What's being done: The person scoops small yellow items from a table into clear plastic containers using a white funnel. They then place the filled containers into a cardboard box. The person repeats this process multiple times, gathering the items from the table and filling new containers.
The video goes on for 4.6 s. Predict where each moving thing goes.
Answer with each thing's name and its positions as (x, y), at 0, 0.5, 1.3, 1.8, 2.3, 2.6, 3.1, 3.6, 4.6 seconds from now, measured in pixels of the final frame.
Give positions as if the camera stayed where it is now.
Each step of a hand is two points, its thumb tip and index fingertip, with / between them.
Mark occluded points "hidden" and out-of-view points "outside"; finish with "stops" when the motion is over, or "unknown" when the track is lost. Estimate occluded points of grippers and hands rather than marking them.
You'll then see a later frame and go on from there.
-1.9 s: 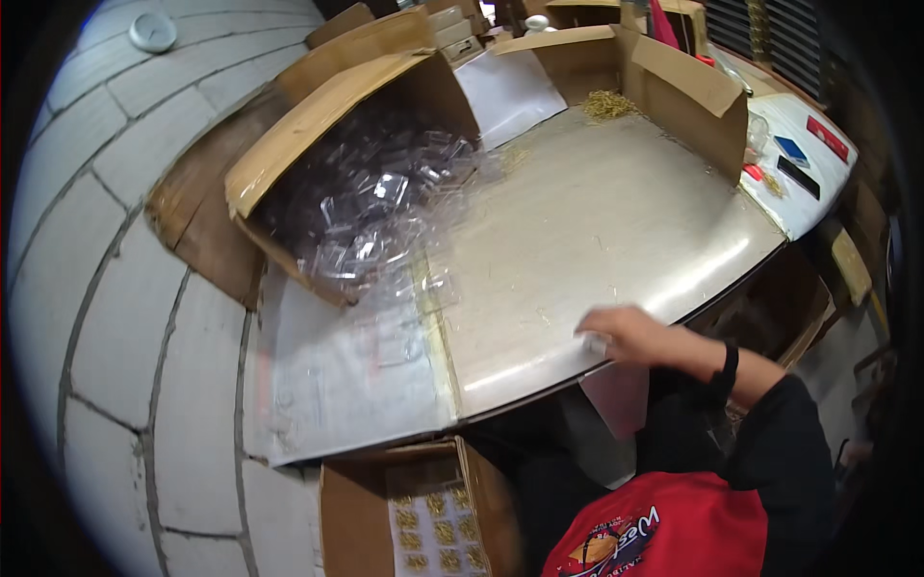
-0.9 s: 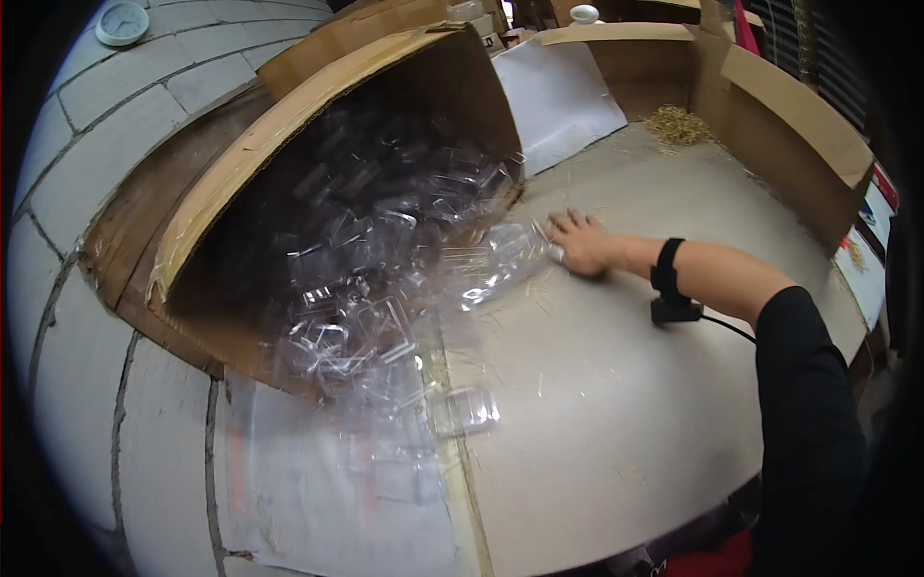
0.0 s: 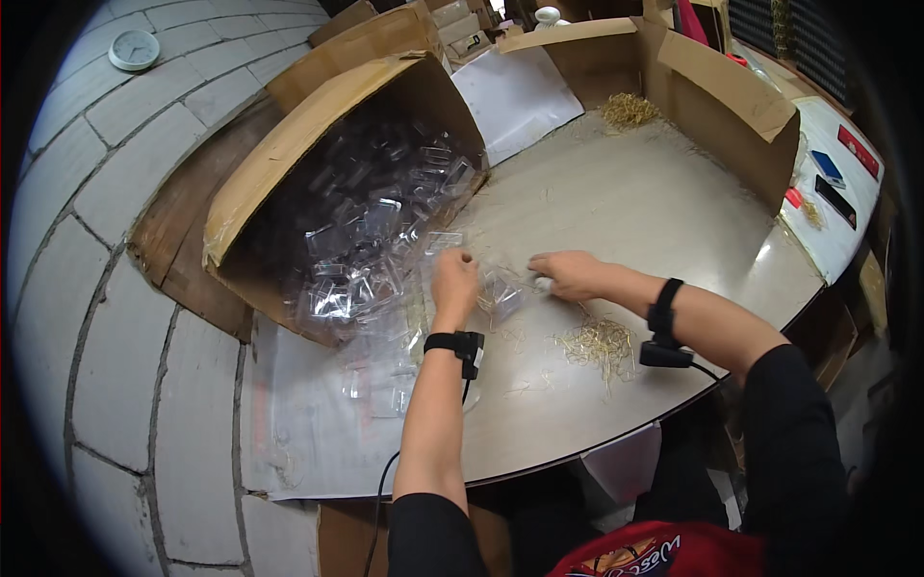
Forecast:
clear plastic container: hidden (410, 355) (618, 506) (633, 497) (620, 518) (610, 521) (589, 510) (607, 508) (620, 523)
left hand: (470, 266)/(463, 260) (420, 345)/(417, 342) (589, 483)/(609, 480) (612, 482)/(630, 477) (598, 492)/(623, 490) (599, 503)/(610, 497) (576, 501)/(586, 497) (598, 492)/(607, 493) (596, 510)/(619, 503)
right hand: (541, 289)/(529, 272) (587, 357)/(571, 317) (577, 397)/(555, 375) (649, 473)/(633, 459) (638, 517)/(617, 511) (627, 507)/(607, 502) (468, 382)/(459, 350) (579, 398)/(559, 376) (658, 497)/(650, 484)

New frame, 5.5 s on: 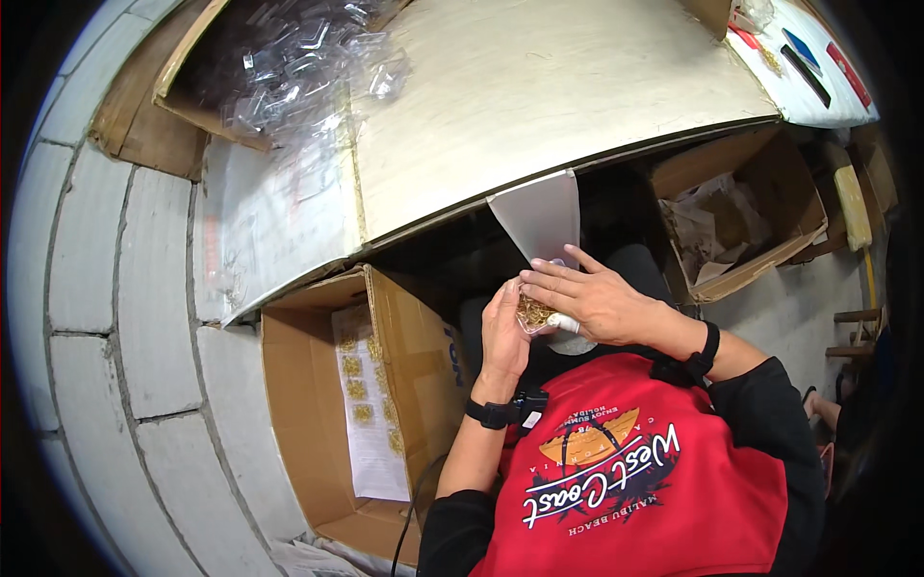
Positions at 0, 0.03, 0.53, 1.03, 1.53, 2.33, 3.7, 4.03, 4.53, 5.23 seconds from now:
clear plastic container: (536, 312) (535, 311) (527, 299) (526, 301) (482, 286) (320, 333) (359, 439) (388, 442) (382, 430) (380, 429)
left hand: (504, 284)/(532, 275) (505, 284)/(532, 275) (517, 287)/(521, 274) (501, 282)/(522, 275) (461, 268)/(472, 263) (280, 331)/(306, 313) (342, 442)/(347, 436) (385, 453)/(383, 452) (375, 438)/(367, 433) (384, 429)/(374, 419)
right hand: (557, 318)/(528, 282) (557, 319)/(528, 284) (569, 324)/(542, 292) (561, 333)/(532, 308) (535, 314)/(503, 279) (453, 319)/(410, 305) (518, 227)/(479, 216) (534, 240)/(496, 230) (552, 271)/(515, 261) (551, 289)/(527, 280)

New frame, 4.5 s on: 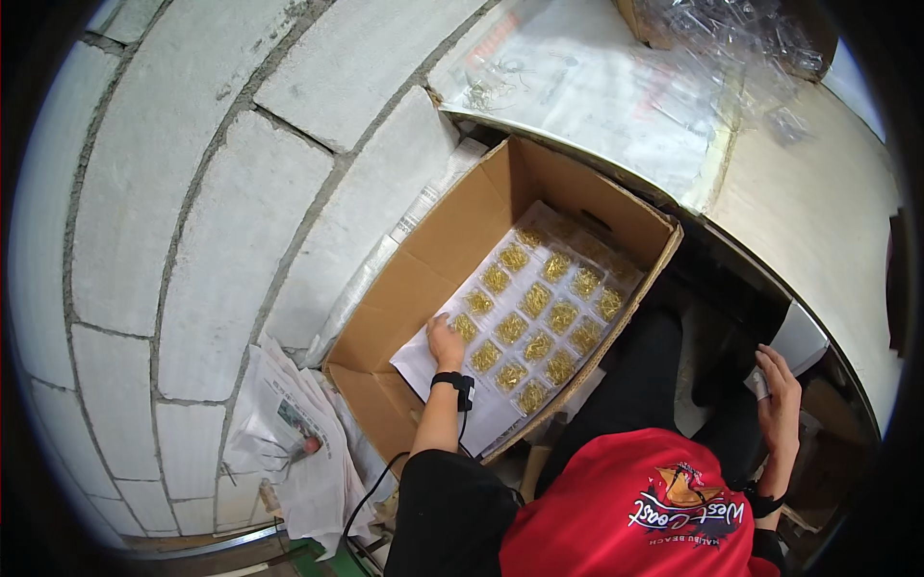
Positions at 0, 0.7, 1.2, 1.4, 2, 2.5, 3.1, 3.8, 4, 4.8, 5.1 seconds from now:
tangled clump of gold pins: hidden hidden hidden hidden hidden hidden (851, 209) (871, 236) (871, 206) hidden hidden
left hand: (451, 328)/(447, 317) (468, 328)/(467, 312) (476, 335)/(470, 313) (452, 309)/(450, 297) (733, 191)/(748, 173) (745, 199)/(742, 164) (729, 193)/(727, 160) (711, 202)/(702, 166) (714, 204)/(703, 166) unknown
right hand: (765, 385)/(760, 354) (754, 396)/(752, 374) (738, 409)/(741, 386) (790, 377)/(797, 355) (839, 290)/(842, 278) unknown

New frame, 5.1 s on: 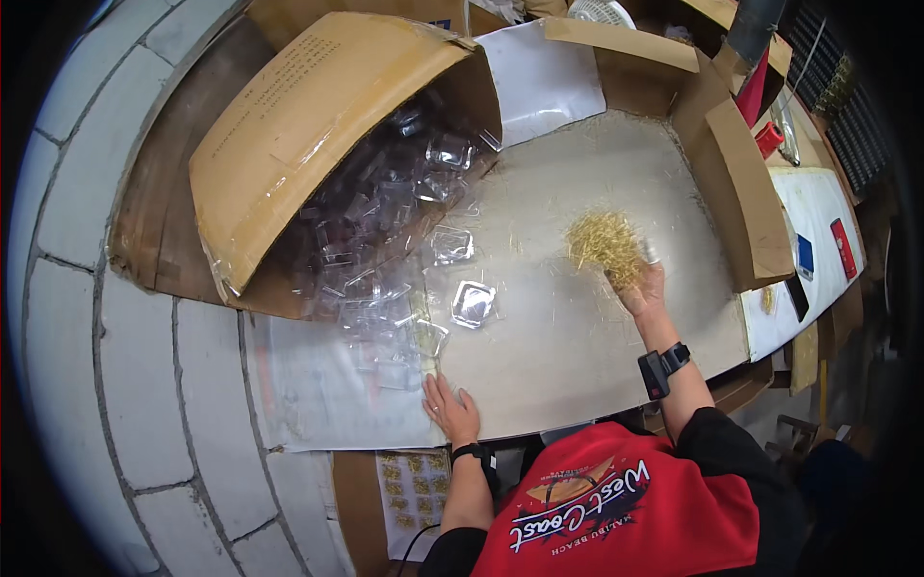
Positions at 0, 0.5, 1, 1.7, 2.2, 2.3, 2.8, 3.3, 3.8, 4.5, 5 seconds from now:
tangled clump of gold pins: (605, 244) (611, 218) (541, 278) (665, 246) (692, 227) (697, 223) (587, 234) (520, 283) (668, 259) (685, 303) (678, 321)
right hand: (641, 244)/(619, 235) (608, 243)/(596, 232) (549, 287)/(541, 281) (672, 264)/(659, 248) (695, 245)/(695, 230) (692, 247)/(690, 236) (591, 242)/(584, 231) (541, 285)/(533, 281) (682, 258)/(676, 257) (704, 304)/(697, 300) (693, 314)/(694, 317)

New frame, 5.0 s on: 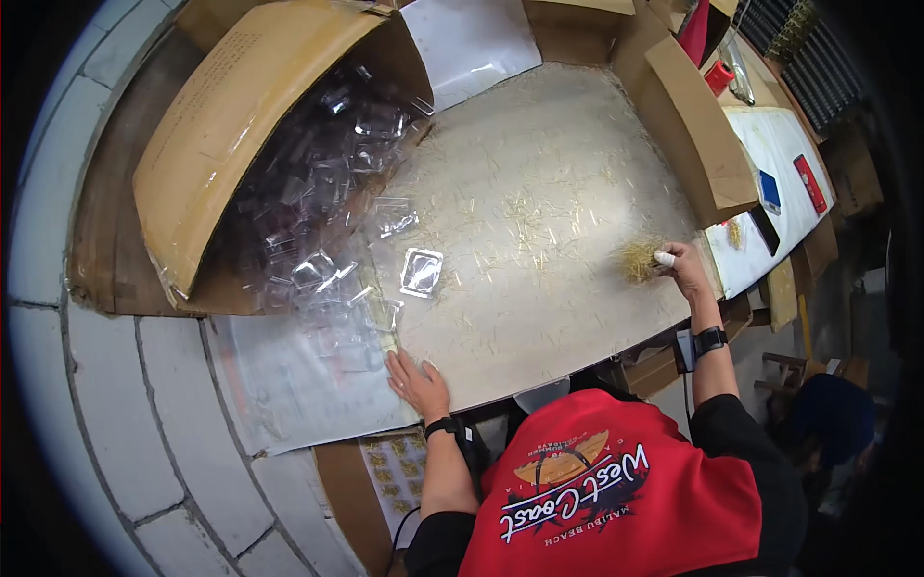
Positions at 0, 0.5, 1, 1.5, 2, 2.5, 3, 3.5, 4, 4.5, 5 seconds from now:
tangled clump of gold pins: (640, 260) (652, 254) (658, 258) (603, 250) (631, 269) (516, 298) (535, 306) (579, 282) (625, 247) (621, 243) (627, 223)
right hand: (655, 252)/(657, 255) (661, 255)/(655, 253) (673, 260)/(659, 247) (616, 249)/(603, 236) (633, 256)/(624, 250) (520, 295)/(517, 299) (539, 291)/(530, 299) (594, 267)/(582, 266) (624, 250)/(618, 250) (621, 242)/(615, 239) (630, 220)/(620, 218)

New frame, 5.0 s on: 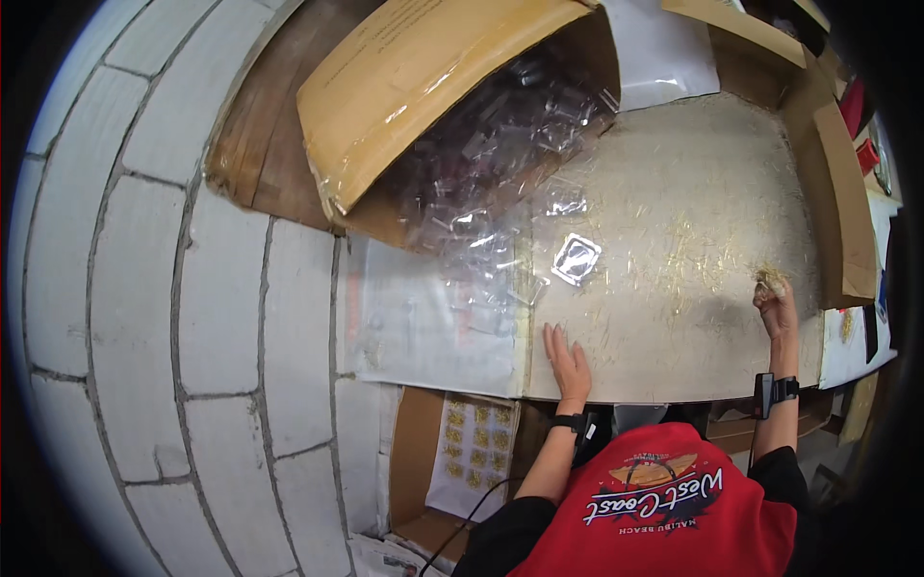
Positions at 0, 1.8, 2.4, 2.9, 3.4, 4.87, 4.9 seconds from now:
clear plastic container: hidden (483, 337) (490, 350) (490, 351) (593, 397) (623, 430) (621, 430)
left hand: (574, 347)/(554, 329) (490, 345)/(482, 347) (498, 357)/(483, 349) (502, 350)/(497, 353) (578, 388)/(581, 380) (613, 407)/(628, 408) (613, 407)/(628, 409)
right hand: (770, 277)/(762, 272) (752, 285)/(745, 282) (814, 340)/(825, 326) (754, 336)/(776, 318) (607, 390)/(605, 375) (635, 392)/(642, 367) (637, 401)/(641, 377)

